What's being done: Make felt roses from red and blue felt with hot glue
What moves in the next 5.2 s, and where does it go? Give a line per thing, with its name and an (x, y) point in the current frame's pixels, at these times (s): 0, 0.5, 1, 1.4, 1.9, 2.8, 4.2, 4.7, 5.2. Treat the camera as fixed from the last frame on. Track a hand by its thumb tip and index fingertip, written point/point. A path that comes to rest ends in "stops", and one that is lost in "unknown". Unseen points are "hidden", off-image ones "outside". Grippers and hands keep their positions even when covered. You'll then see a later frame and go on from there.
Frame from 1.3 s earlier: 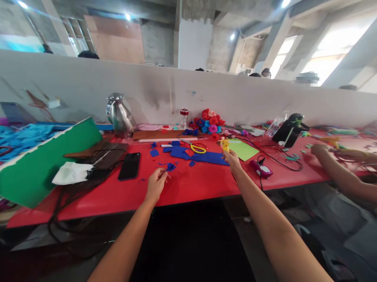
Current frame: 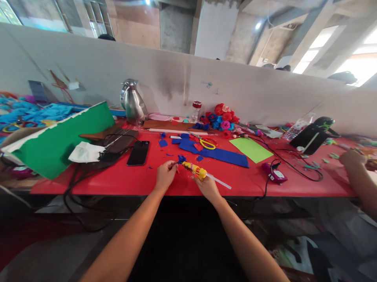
yellow hot glue gun: (197, 171) (197, 171) (197, 171) (200, 171) (232, 155) (236, 160) stops
blue felt rose in progress: (181, 160) (181, 159) (181, 159) (177, 157) (174, 156) (190, 157) (194, 159) stops
left hand: (177, 165)/(178, 169) (177, 165)/(178, 169) (177, 164)/(178, 168) (174, 162)/(175, 164) (172, 160)/(172, 163) (188, 162)/(187, 165) (192, 165)/(191, 165) stops
right hand: (191, 175)/(191, 176) (190, 175)/(191, 175) (190, 175)/(190, 173) (194, 173)/(194, 175) (235, 163)/(233, 154) (190, 162)/(187, 165) (194, 161)/(194, 167) stops

